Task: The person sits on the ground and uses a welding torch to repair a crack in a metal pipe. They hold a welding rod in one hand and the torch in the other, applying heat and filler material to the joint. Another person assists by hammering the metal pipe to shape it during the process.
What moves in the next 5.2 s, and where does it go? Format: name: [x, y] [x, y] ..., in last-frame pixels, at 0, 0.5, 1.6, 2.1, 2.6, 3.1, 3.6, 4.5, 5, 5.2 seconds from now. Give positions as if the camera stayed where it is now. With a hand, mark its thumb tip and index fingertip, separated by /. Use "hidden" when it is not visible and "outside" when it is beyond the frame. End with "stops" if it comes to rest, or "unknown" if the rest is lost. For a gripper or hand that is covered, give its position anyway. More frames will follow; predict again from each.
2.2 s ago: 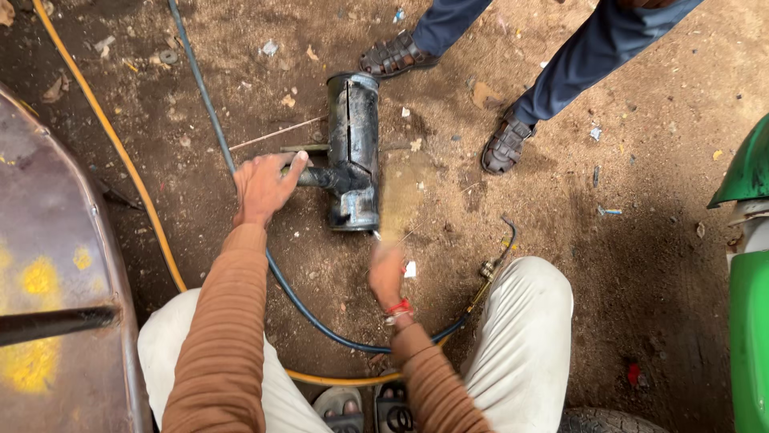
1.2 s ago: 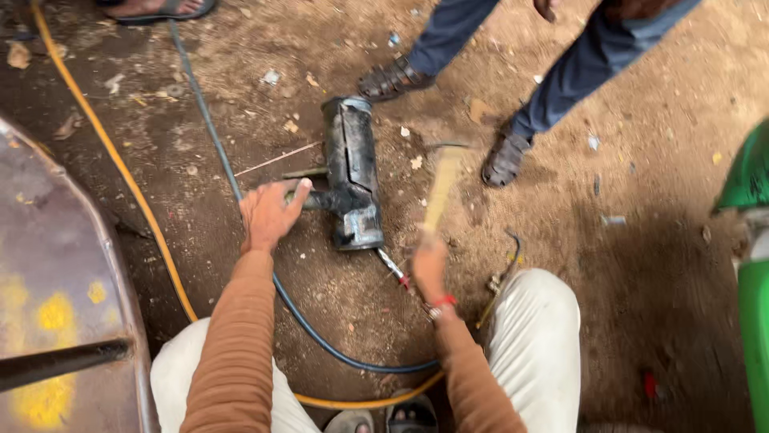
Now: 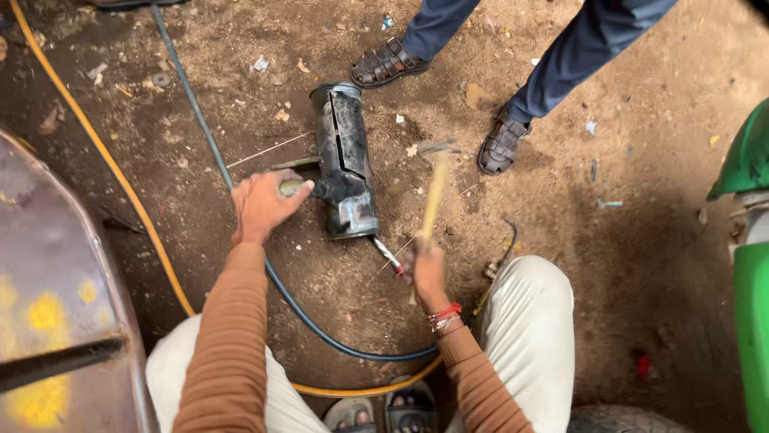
wooden-handled hammer: [431, 206] [466, 205] [424, 182] [457, 172] [469, 162] [447, 193] [408, 204] [429, 187] [466, 181] [447, 201]
left hand: [313, 187]/[300, 180] [316, 185]/[301, 161] [316, 191]/[304, 168] [313, 192]/[303, 172] [312, 194]/[303, 178] stops
right hand: [426, 233]/[417, 243] [440, 238]/[430, 248] [418, 208]/[412, 222] [439, 195]/[430, 207] [423, 184]/[409, 194] [435, 215]/[420, 224] [424, 227]/[418, 239] [431, 210]/[424, 224] [444, 214]/[435, 230] [432, 220]/[422, 231]

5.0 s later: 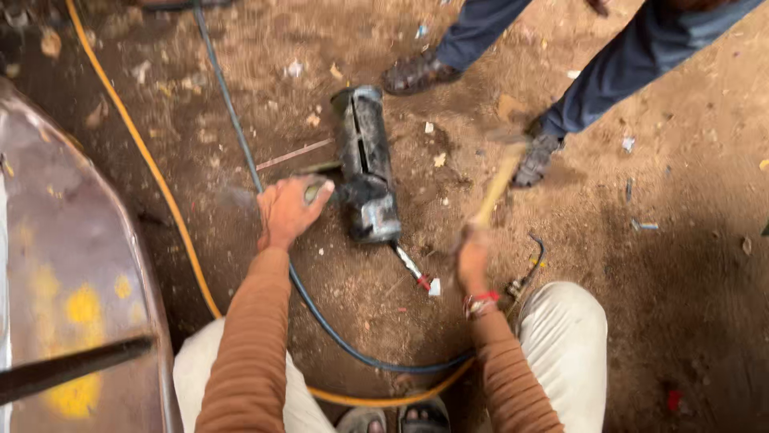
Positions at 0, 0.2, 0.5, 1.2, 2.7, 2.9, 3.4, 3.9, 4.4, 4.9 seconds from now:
wooden-handled hammer: [496, 188] [475, 208] [534, 207] [476, 227] [430, 266] [490, 256] [563, 239] [515, 238] [431, 243] [449, 234]
left hand: [331, 189]/[322, 182] [333, 185]/[324, 180] [331, 184]/[323, 176] [329, 179]/[321, 173] [321, 181]/[311, 187] [322, 187]/[309, 188] [318, 192]/[306, 193] [315, 188]/[303, 186] stops
right hand: [471, 221]/[460, 238] [458, 227]/[447, 239] [476, 228]/[461, 238] [459, 253]/[443, 269] [438, 283]/[435, 296] [463, 282]/[454, 293] [514, 256]/[493, 265] [470, 247]/[457, 255] [434, 260]/[431, 270] [452, 249]/[444, 264]

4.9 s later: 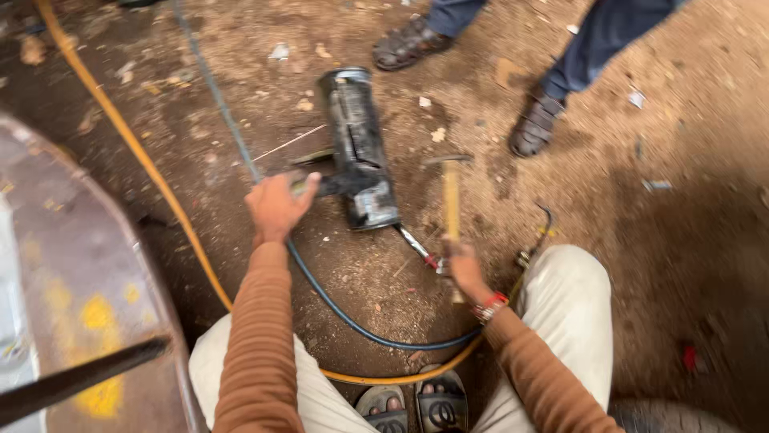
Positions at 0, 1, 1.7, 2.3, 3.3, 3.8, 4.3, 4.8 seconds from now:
dark metal muffler with side pipe: [358, 149] [365, 166] [366, 169] [373, 165] [370, 162] [362, 160] [363, 163] [357, 163]
wooden-handled hammer: [452, 216] [436, 280] [447, 285] [465, 283] [471, 230] [462, 219] [413, 223] [396, 220]
left hand: [320, 177]/[307, 176] [355, 173]/[349, 157] [250, 125]/[265, 106] [270, 126]/[292, 105] [349, 189]/[328, 166] [333, 213]/[305, 202] [329, 213]/[301, 205] [336, 214]/[308, 178]
right hand: [456, 231]/[449, 246] [439, 278]/[434, 294] [445, 277]/[440, 292] [457, 277]/[450, 290] [445, 261]/[444, 259] [417, 252]/[438, 222] [407, 254]/[418, 224] [412, 253]/[413, 223]

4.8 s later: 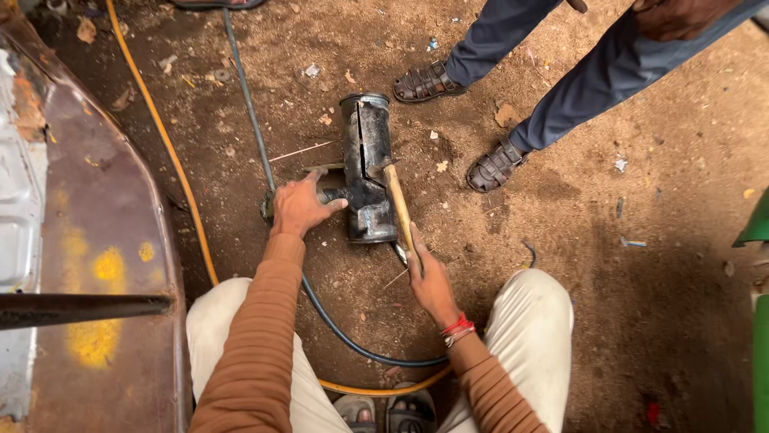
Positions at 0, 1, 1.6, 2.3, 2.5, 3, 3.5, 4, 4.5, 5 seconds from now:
dark metal muffler with side pipe: [369, 168] [371, 161] [378, 161] [396, 149] [396, 149] [392, 150] [388, 148] [390, 147] [386, 150] [382, 152]
wooden-handled hammer: [400, 210] [427, 177] [517, 112] [475, 85] stops
steel spark lighter with red end: [401, 256] [401, 256] [401, 256] [401, 239] [411, 243] [418, 243] stops
left hand: [344, 210]/[323, 175] [325, 179]/[346, 150] [372, 194]/[368, 179] [411, 255]/[411, 240] [411, 242]/[412, 231] [323, 137]/[331, 144] [323, 134]/[336, 144] [328, 134]/[334, 156] [326, 137]/[334, 161] [350, 165]/[350, 172]
right hand: [409, 257]/[414, 229] [442, 205]/[441, 184] [509, 161]/[503, 155] [518, 166]/[510, 159] [515, 164]/[504, 158] [499, 164]/[488, 158] [496, 164]/[485, 158] [492, 164]/[482, 160] [493, 169]/[482, 165] [497, 177]/[488, 174]

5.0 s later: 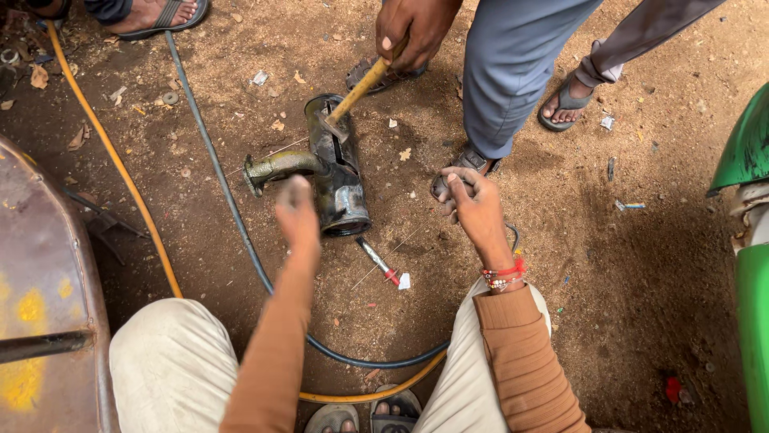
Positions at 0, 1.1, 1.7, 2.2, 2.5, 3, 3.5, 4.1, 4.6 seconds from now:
brass gas welding torch with hoses: [514, 245] [508, 275] [503, 276] [413, 306] [390, 305] [387, 301] [400, 296] [407, 289] [425, 289]
steel spark lighter with red end: [377, 261] [383, 291] [365, 270] [291, 238] [285, 237] [293, 233] [304, 267] [304, 283] [304, 283]
thin copper-coloured welding rod: [382, 261] [382, 261] [382, 261] [382, 261] [382, 261] [382, 261] [382, 261] [387, 250] [355, 262]
left hand: [306, 185]/[310, 191] [393, 319]/[393, 289] [376, 268]/[379, 268] [243, 243]/[273, 242] [234, 245]/[266, 240] [246, 245]/[268, 241] [334, 266]/[328, 269] [373, 275]/[367, 265] [364, 269]/[360, 270]
right hand: [453, 178]/[445, 176] [495, 272]/[513, 275] [487, 289]/[490, 294] [391, 317]/[396, 318] [370, 314]/[376, 318] [366, 309]/[372, 315] [376, 304]/[381, 308] [385, 292]/[393, 302] [406, 289]/[418, 276]

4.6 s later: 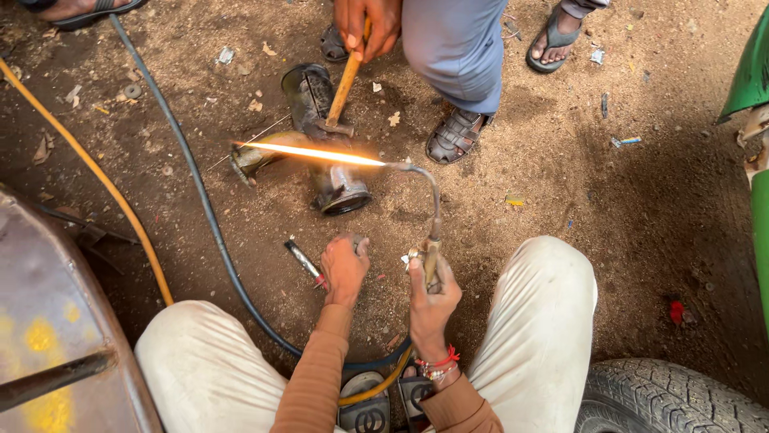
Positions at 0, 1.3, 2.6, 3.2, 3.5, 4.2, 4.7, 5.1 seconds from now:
brass gas welding torch with hoses: [431, 259] [425, 261] [389, 233] [384, 226] stops
thin copper-coloured welding rod: [357, 244] hidden [86, 245] [170, 113] [189, 130] [199, 133] stops
left hand: [364, 243]/[360, 244] [304, 330]/[322, 311] [92, 290]/[82, 301] [222, 183]/[210, 189] [223, 188]/[217, 194] [248, 193]/[230, 194] stops
right hand: [413, 263]/[423, 247] [409, 267]/[415, 260] [375, 239]/[383, 233] [372, 232]/[378, 227] [370, 233]/[375, 230] [372, 230]/[379, 226] [371, 234]/[381, 232] [370, 237]/[376, 250]

